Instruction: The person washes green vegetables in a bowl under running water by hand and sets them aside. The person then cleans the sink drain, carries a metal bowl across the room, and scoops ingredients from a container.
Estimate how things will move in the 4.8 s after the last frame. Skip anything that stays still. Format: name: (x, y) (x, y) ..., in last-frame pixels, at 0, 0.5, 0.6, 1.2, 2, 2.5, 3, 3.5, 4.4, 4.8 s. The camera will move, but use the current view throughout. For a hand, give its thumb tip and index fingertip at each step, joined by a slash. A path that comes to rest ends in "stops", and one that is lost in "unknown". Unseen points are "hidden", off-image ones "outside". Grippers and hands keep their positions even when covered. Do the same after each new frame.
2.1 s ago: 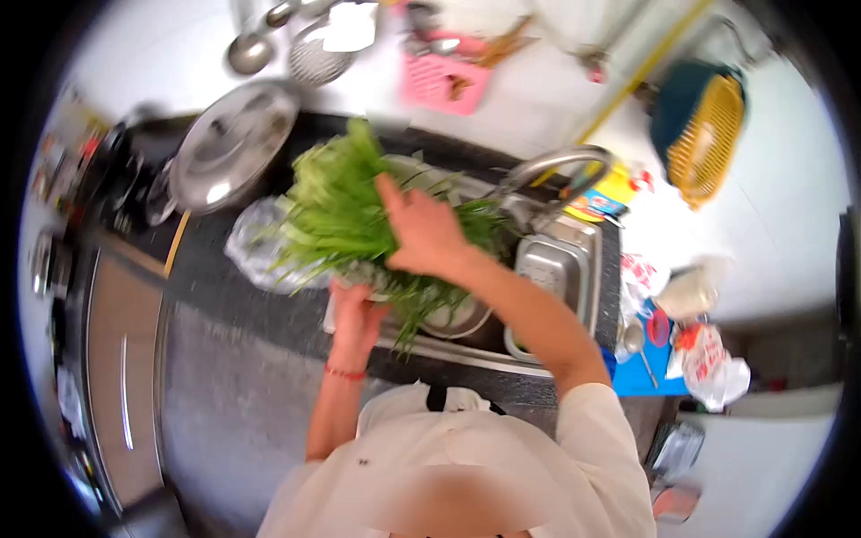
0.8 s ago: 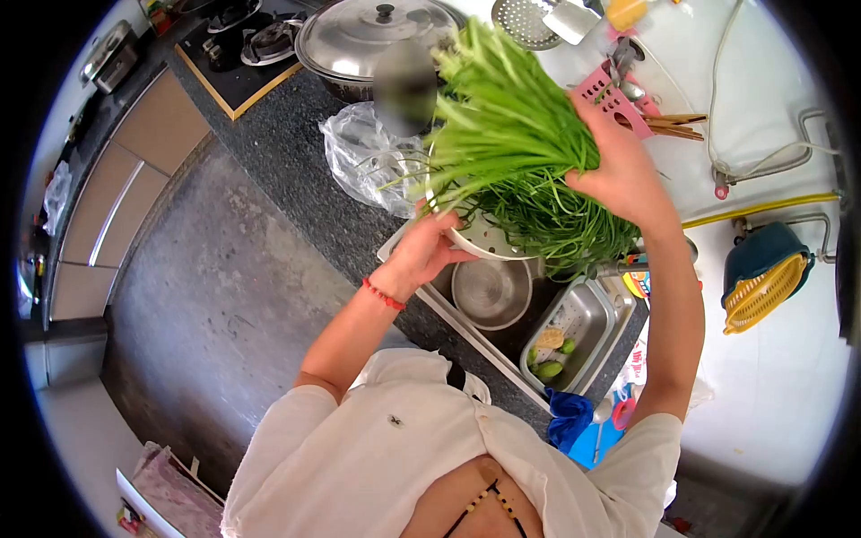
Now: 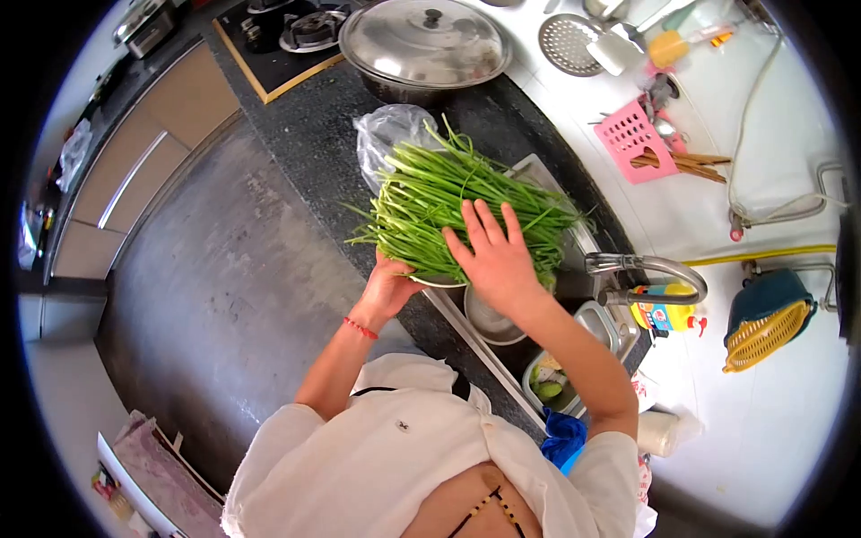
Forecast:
bunch of green chives: (464, 208) (409, 211) (409, 211) (409, 211) (423, 219) (423, 213) (422, 208) stops
white colander: (437, 262) (382, 251) stops
left hand: (412, 271)/(415, 229) (362, 265)/(362, 260) (354, 271)/(354, 269) (364, 233)/(361, 231) (406, 203)/(407, 177) (404, 183)/(413, 180) (404, 184)/(413, 161) (400, 180)/(403, 156) (360, 154)/(368, 145) (349, 191)/(353, 186)
right hand: (469, 256)/(454, 230) (439, 281)/(432, 244) (473, 272)/(473, 250) (484, 291)/(475, 290) (437, 215)/(468, 241) (465, 238)/(484, 226) (449, 210)/(497, 224) (456, 222)/(495, 220) (449, 234)/(465, 219) (392, 249)/(400, 226)

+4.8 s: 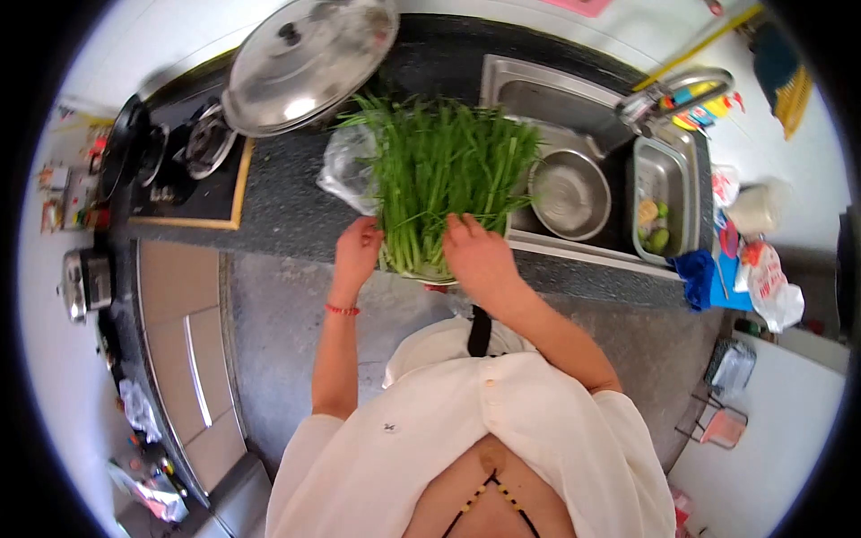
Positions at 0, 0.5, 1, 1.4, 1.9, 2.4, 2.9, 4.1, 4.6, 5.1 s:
stainless steel bowl: (569, 195) (569, 195) (558, 197) (563, 189) (582, 167) (567, 141) (527, 174) (433, 195) (445, 195) (544, 150)
metal sink drain strainer: hidden hidden hidden hidden hidden hidden (551, 177) (547, 178) (580, 172) (723, 314)
clump of green vegetable scraps: hidden hidden hidden hidden hidden hidden (550, 174) (549, 178) (581, 170) (723, 310)
left hand: (377, 231)/(374, 222) (395, 231)/(395, 224) (407, 262)/(407, 252) (413, 233)/(418, 210) (570, 215)/(562, 209) (573, 187)/(570, 185) (540, 218)/(524, 206) (478, 282)/(474, 264) (480, 291)/(482, 272) (524, 242)/(528, 232)
right hand: (462, 250)/(450, 226) (597, 204)/(592, 200) (583, 221)/(590, 223) (598, 205)/(601, 201) (624, 196)/(624, 192) (630, 177)/(620, 176) (585, 184)/(593, 174) (544, 198)/(542, 197) (582, 195)/(579, 188) (698, 342)/(713, 325)

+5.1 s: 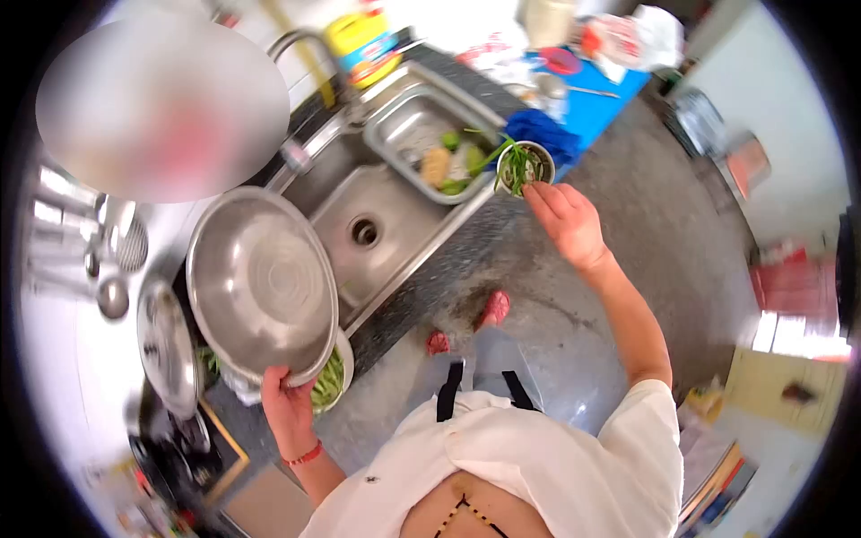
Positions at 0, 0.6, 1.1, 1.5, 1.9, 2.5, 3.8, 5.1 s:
stainless steel bowl: (262, 286) (631, 279) (743, 309) (771, 325) (756, 354) (754, 369) (701, 422) (362, 449)
metal sink drain strainer: (525, 168) (742, 398) (751, 442) (761, 437) (730, 423) (736, 415) (781, 363) (375, 219)
clump of green vegetable scraps: (518, 165) (744, 394) (753, 438) (762, 436) hidden hidden hidden hidden
left hand: (281, 367)/(286, 354) (598, 342)/(597, 332) (728, 337)/(722, 337) (765, 341)/(759, 340) (755, 374)/(752, 371) (756, 389)/(752, 385) (698, 450)/(694, 439) (419, 477)/(411, 464)
right hand: (546, 215)/(530, 189) (722, 418)/(733, 407) (737, 453)/(744, 446) (753, 441)/(756, 438) (726, 426)/(726, 426) (732, 421)/(733, 419) (772, 375)/(778, 372) (386, 229)/(388, 229)

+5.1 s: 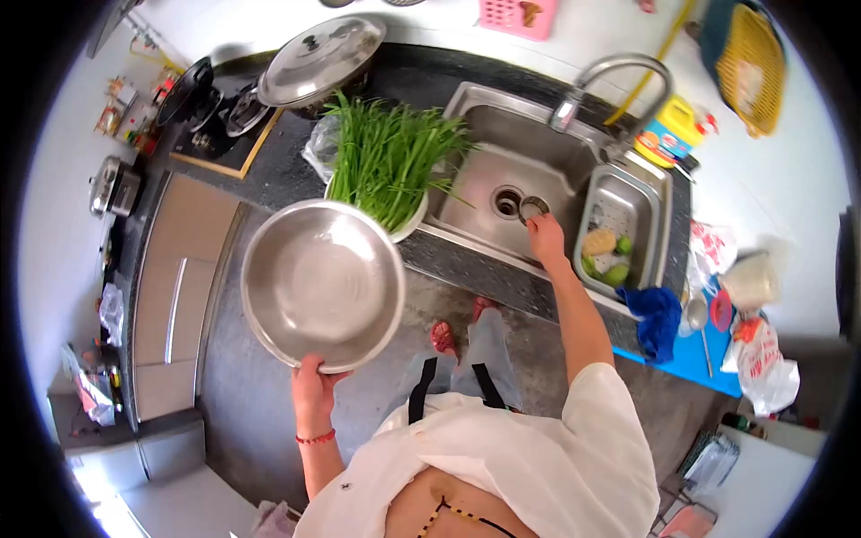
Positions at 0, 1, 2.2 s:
stainless steel bowl: (323, 285) (427, 147) (466, 145)
metal sink drain strainer: (534, 210) (510, 203) (510, 203)
left hand: (319, 352)/(327, 340) (373, 211)/(370, 195) (402, 204)/(403, 180)
right hand: (530, 223)/(530, 225) (557, 202)/(552, 183) (567, 299)/(590, 269)

